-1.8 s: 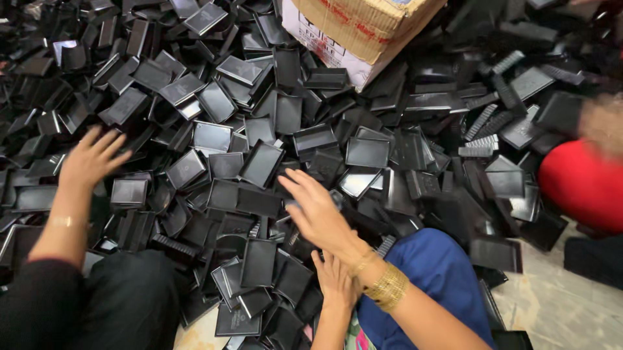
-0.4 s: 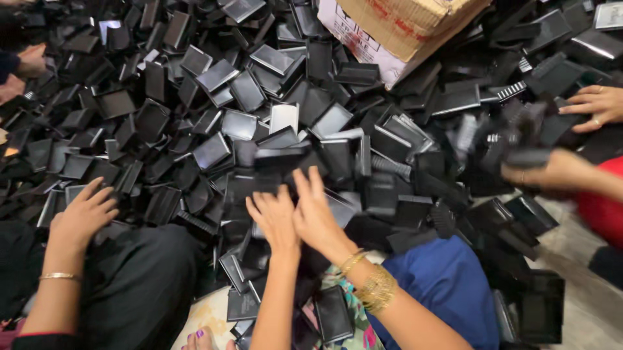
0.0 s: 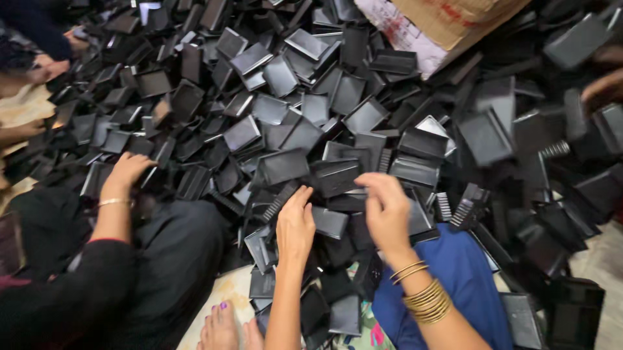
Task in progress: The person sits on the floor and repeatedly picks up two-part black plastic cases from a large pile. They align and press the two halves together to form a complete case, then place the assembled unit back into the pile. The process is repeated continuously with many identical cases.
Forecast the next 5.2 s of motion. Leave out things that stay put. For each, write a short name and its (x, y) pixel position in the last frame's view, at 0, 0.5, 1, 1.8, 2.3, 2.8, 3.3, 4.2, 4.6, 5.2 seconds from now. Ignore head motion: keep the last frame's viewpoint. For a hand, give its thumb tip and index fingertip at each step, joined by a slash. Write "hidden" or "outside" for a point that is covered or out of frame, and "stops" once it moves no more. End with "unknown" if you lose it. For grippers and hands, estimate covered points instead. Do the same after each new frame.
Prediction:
black plastic case half with ribbed edge: hidden hidden (301, 189) (286, 219) (291, 224) (297, 216) (288, 221) (297, 213) (290, 241) (383, 96)
black plastic case lid: hidden (341, 185) (335, 183) (323, 181) (302, 220) (307, 214) (326, 201) (306, 214) (294, 245) (386, 94)
left hand: (308, 204)/(307, 188) (257, 197)/(256, 190) (304, 183)/(275, 171) (256, 204)/(278, 190) (275, 202)/(284, 184) (278, 205)/(288, 181) (261, 207)/(272, 183) (280, 207)/(287, 180) (243, 222)/(268, 233) (217, 220)/(244, 203)
right hand: (372, 192)/(361, 181) (351, 188)/(349, 168) (336, 203)/(335, 186) (344, 195)/(340, 177) (308, 244)/(311, 222) (305, 239)/(317, 214) (338, 208)/(321, 190) (311, 237)/(311, 200) (303, 259)/(299, 231) (390, 118)/(399, 111)

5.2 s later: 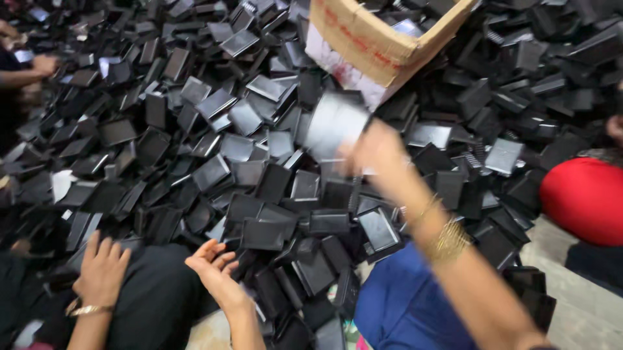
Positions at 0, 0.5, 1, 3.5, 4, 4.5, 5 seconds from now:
black plastic case: hidden hidden (300, 214) hidden (298, 260) hidden hidden
left hand: (191, 258)/(217, 239) (219, 245)/(231, 240) (251, 266)/(236, 251) (232, 240)/(252, 247) (242, 245)/(264, 243) (190, 261)/(208, 250) (244, 245)/(219, 232)
right hand: (344, 145)/(351, 140) (275, 230)/(275, 212) (321, 220)/(318, 210) unknown

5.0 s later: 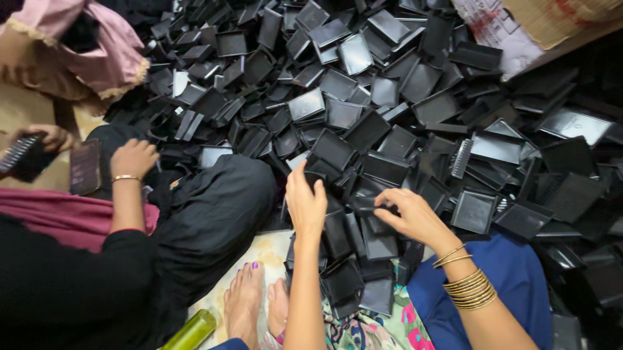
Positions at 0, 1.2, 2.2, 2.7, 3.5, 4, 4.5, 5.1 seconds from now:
black plastic case half with ribbed edge: (313, 182) (339, 195) (351, 207) (334, 218) hidden hidden hidden hidden
black plastic case lid: (378, 222) (368, 202) (355, 213) (336, 222) hidden hidden hidden hidden
left hand: (320, 181)/(302, 161) (316, 178)/(336, 166) (311, 182)/(329, 195) (283, 192)/(314, 214) (288, 200)/(287, 210) (303, 208)/(292, 199) (342, 190)/(336, 178) (255, 178)/(262, 163)
right hand: (376, 212)/(378, 203) (368, 221)/(376, 193) (358, 224)/(361, 198) (350, 238)/(353, 218) (373, 190)/(369, 176) (361, 212)/(370, 210) (348, 227)/(351, 222) (306, 240)/(304, 212)

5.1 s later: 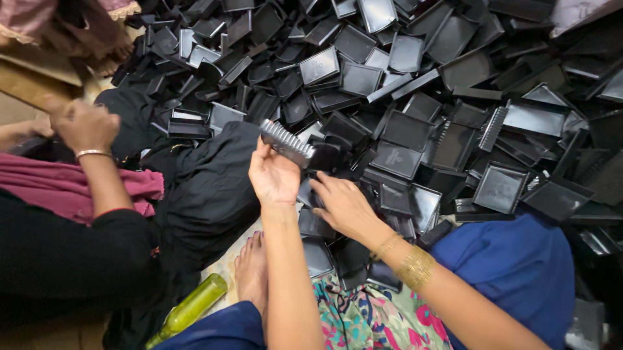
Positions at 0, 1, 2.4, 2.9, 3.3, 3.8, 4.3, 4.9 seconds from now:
black plastic case half with ribbed edge: (288, 144) (351, 170) (346, 156) (331, 187) (433, 126) hidden hidden hidden
black plastic case lid: hidden (368, 164) (356, 161) (334, 192) (435, 129) hidden hidden hidden
black plastic case lid with logo: hidden hidden hidden hidden hidden hidden (504, 125) (528, 147)
black plastic case half with ribbed edge: hidden hidden hidden hidden hidden (455, 151) (452, 167) (453, 156)
left hand: (265, 144)/(272, 128) (340, 143)/(351, 127) (325, 144)/(334, 121) (281, 156)/(312, 181) (296, 150)/(322, 147) (331, 150)/(337, 152) (423, 182)/(421, 155) (470, 168)/(453, 163)
right hand: (318, 209)/(315, 181) (362, 179)/(378, 140) (358, 180)/(367, 134) (348, 208)/(348, 186) (455, 151)/(457, 140) (468, 117)/(464, 100) (520, 141)/(512, 131) (547, 145)/(558, 130)

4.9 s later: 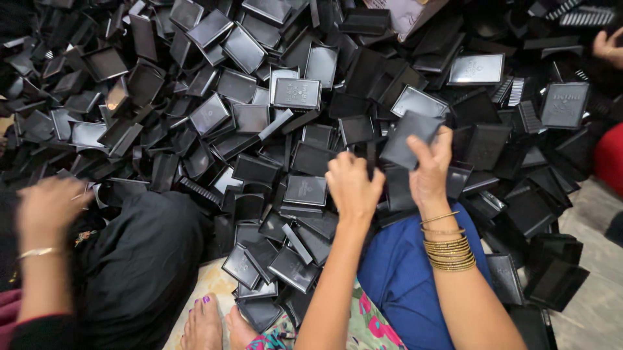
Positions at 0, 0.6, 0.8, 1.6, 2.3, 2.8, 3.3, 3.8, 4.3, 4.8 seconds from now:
black plastic case lid with logo: (411, 140) (310, 182) (305, 185) (301, 210) (299, 205) hidden hidden hidden hidden hidden
black plastic case half with ribbed edge: (362, 160) (298, 196) (294, 198) (299, 203) (300, 199) hidden hidden hidden hidden hidden
black plastic case with logo: (296, 93) (296, 93) (296, 93) (296, 93) (296, 93) (270, 104) (276, 199) (286, 221) hidden hidden
left hand: (377, 169)/(362, 168) (273, 183)/(289, 162) (271, 187)/(283, 164) (248, 196)/(271, 194) (214, 207)/(254, 194) (222, 197)/(249, 190) (269, 189)/(268, 180) (277, 190)/(275, 209) (233, 197)/(245, 193) (287, 187)/(295, 186)
right hand: (423, 135)/(427, 119) (316, 206)/(318, 167) (312, 203)/(313, 170) (301, 222)/(302, 194) (318, 217)/(309, 194) (287, 119)/(286, 80) (310, 187)/(292, 192) (309, 216)/(310, 213) (336, 145)/(336, 134) (363, 168)/(365, 148)

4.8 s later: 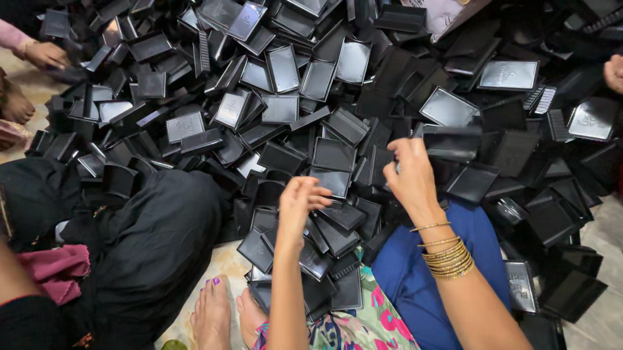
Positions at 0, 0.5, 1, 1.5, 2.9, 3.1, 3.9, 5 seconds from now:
black plastic case half: hidden (295, 194) (281, 196) (295, 193) (310, 207) (411, 47) hidden hidden
black plastic case lid: hidden hidden (363, 147) (330, 153) (311, 213) (413, 50) hidden hidden
black plastic case half: hidden hidden hidden hidden hidden (301, 200) (272, 186) (299, 186)
black plastic case lid: hidden hidden hidden hidden (331, 155) (331, 155) (332, 172) (307, 190)
left hand: (308, 178)/(315, 178) (282, 188)/(282, 172) (260, 186)/(277, 170) (274, 180)/(281, 159) (243, 191)/(277, 196) (219, 198)/(246, 184) (254, 185)/(258, 170) (288, 182)/(295, 159)
right hand: (384, 165)/(388, 145) (339, 159)/(344, 135) (367, 162)/(381, 139) (329, 179)/(342, 145) (326, 216)/(329, 198) (405, 94)/(392, 80) (338, 194)/(347, 176) (305, 212)/(310, 167)

